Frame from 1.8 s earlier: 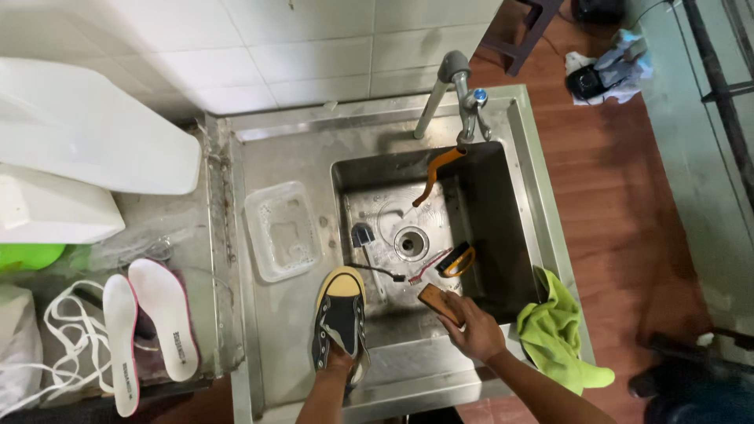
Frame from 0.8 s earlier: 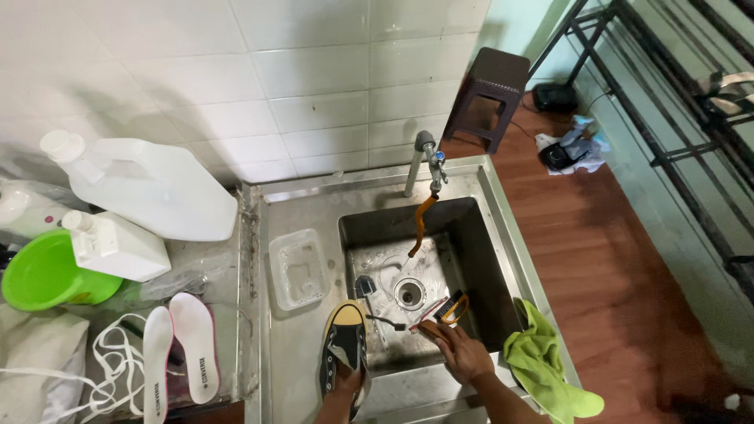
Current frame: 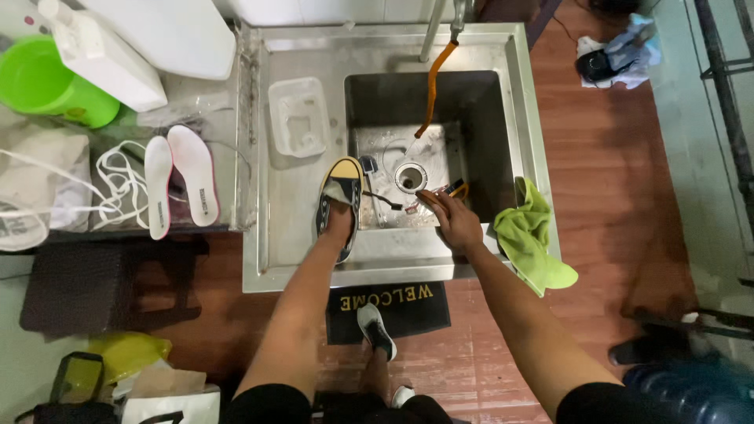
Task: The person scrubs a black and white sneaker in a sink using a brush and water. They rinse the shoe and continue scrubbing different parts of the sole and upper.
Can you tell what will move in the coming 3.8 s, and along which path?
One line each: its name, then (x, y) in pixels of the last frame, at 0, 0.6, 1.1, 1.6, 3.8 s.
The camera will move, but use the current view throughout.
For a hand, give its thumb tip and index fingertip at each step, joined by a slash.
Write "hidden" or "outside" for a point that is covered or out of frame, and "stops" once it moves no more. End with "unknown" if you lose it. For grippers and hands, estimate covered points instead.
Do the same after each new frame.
black canvas sneaker with cream toe cap: (339, 203) (342, 217) (337, 209) (322, 221) (318, 225)
wooden scrub brush: (429, 201) (448, 235) (451, 230) (457, 250) (461, 259)
left hand: (355, 213)/(352, 213) (350, 265)/(344, 246) (346, 265)/(342, 252) (343, 268)/(339, 262) (352, 259)/(346, 260)
right hand: (434, 208)/(438, 198) (453, 248)/(458, 230) (458, 249)/(460, 229) (465, 267)/(468, 243) (464, 279)/(473, 256)

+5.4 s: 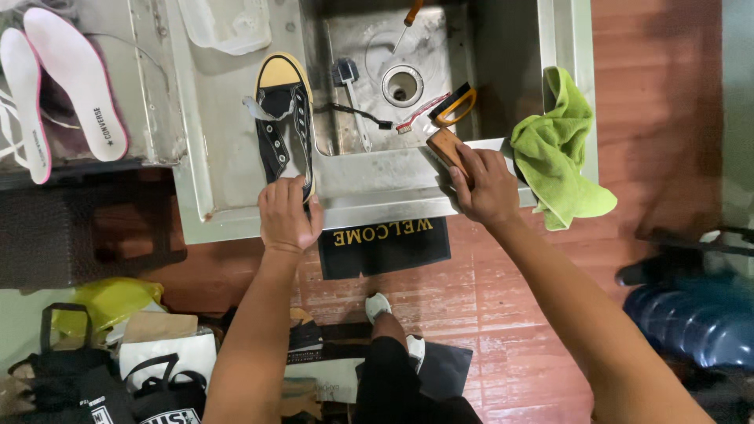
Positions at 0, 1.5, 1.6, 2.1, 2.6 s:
black canvas sneaker with cream toe cap: (284, 124) (282, 144) (285, 129) (285, 127) (341, 114)
wooden scrub brush: (449, 152) (448, 166) (442, 152) (455, 149) (462, 139)
left hand: (315, 198)/(304, 181) (303, 193)/(305, 202) (309, 187)/(304, 181) (312, 199)/(307, 183) (393, 150)/(361, 147)
right hand: (453, 170)/(459, 146) (450, 185)/(458, 160) (444, 172)/(451, 145) (458, 173)/(463, 143) (463, 167)/(473, 133)

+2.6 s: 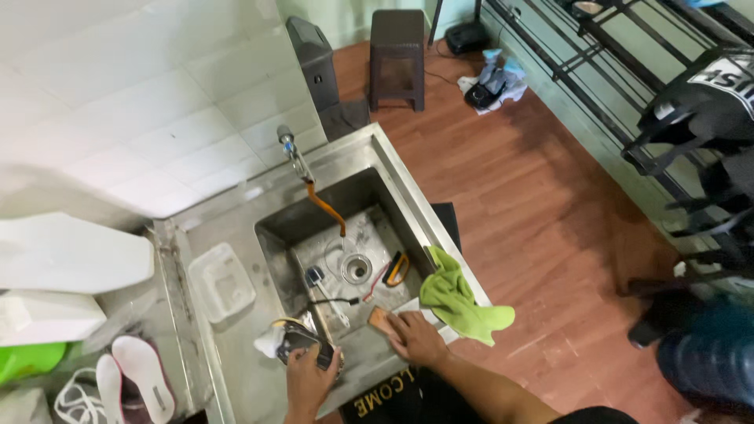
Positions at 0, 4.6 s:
black canvas sneaker with cream toe cap: (302, 342) (289, 387)
wooden scrub brush: (383, 322) (334, 282)
left hand: (339, 350)/(320, 355) (246, 410)/(257, 405)
right hand: (391, 339)/(388, 316) (326, 287)/(341, 290)

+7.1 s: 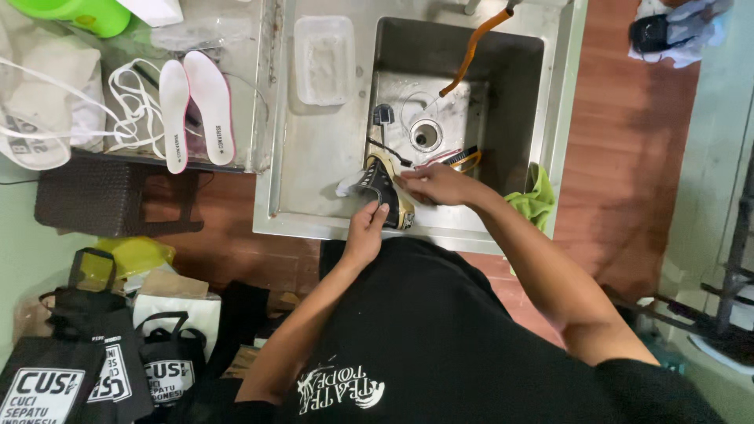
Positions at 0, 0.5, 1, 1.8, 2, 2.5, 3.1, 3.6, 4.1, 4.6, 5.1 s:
black canvas sneaker with cream toe cap: (384, 192) (401, 186) (402, 172) (400, 182) (395, 176) (381, 187) (385, 189) (383, 193) (391, 186) (401, 163) (403, 163)
wooden scrub brush: (411, 186) (427, 166) (433, 177) (431, 159) (421, 140) (408, 175) (398, 159) (409, 177) (409, 169) (425, 170) (426, 137)
left hand: (382, 209)/(392, 212) (409, 190)/(409, 191) (407, 157)/(407, 159) (407, 174)/(406, 174) (397, 180)/(400, 180) (387, 192)/(393, 192) (387, 200)/(396, 204) (386, 200)/(395, 206) (392, 192)/(400, 194) (399, 148)/(399, 149) (398, 135)/(399, 140)
right hand: (393, 182)/(396, 180) (409, 164)/(418, 158) (426, 175)/(436, 147) (420, 170)/(426, 151) (398, 154)/(408, 147) (385, 177)/(395, 171) (381, 161)/(390, 156) (393, 168)/(406, 178) (397, 164)/(411, 183) (419, 185)/(431, 142) (416, 156)/(428, 116)

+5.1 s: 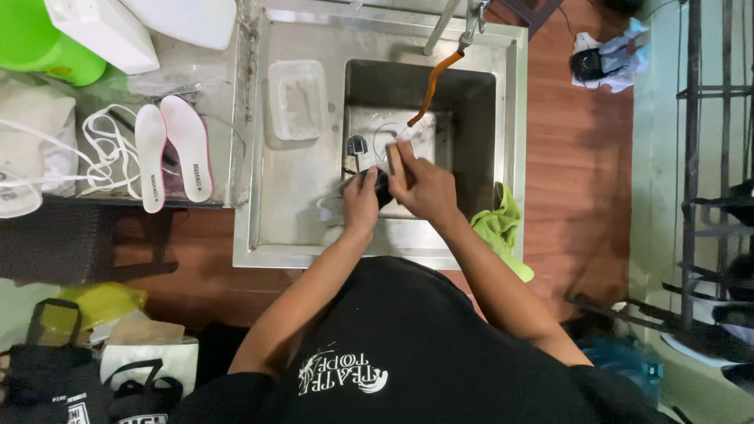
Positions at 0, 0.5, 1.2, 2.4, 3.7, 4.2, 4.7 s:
black canvas sneaker with cream toe cap: (377, 190) (351, 184) (360, 192) (342, 227) (334, 233) (335, 233) (340, 230)
wooden scrub brush: (396, 164) (385, 184) (393, 201) (361, 187) (362, 201) (361, 196) (356, 191)
left hand: (370, 164)/(372, 168) (335, 159)/(332, 167) (341, 172)/(340, 174) (335, 205)/(335, 232) (319, 232)/(319, 256) (321, 240)/(326, 261) (324, 225)/(336, 244)
right hand: (389, 182)/(396, 145) (379, 194)/(383, 154) (394, 191)/(383, 168) (341, 181)/(358, 179) (350, 196)/(353, 188) (356, 207)/(354, 189) (352, 192)/(353, 178)

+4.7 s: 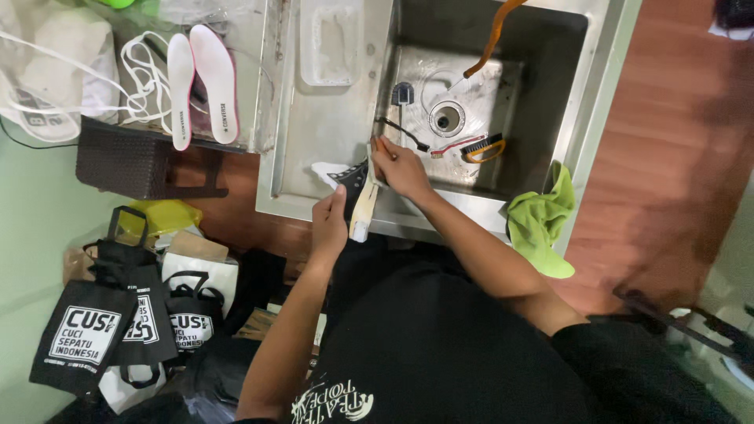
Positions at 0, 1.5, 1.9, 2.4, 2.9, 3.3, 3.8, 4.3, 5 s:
black canvas sneaker with cream toe cap: (357, 198) (382, 157) (370, 148) (328, 144) (342, 151) (362, 162) (363, 176) (366, 175) (344, 181)
wooden scrub brush: (378, 159) (406, 158) (390, 161) (357, 131) (383, 162) (400, 165) (374, 188) (378, 186) (384, 167)
left hand: (340, 191)/(350, 213) (363, 117)/(405, 133) (335, 100)/(385, 119) (288, 96)/(345, 110) (310, 119)/(336, 120) (363, 153)/(374, 160) (359, 180)/(370, 192) (369, 185)/(377, 202) (338, 173)/(333, 201)
right hand: (371, 161)/(378, 143) (398, 169)/(417, 129) (383, 172)/(390, 135) (352, 151)/(355, 111) (390, 149)/(386, 124) (396, 151)/(399, 163) (355, 172)/(384, 170) (349, 187)/(391, 171) (369, 165)/(389, 152)

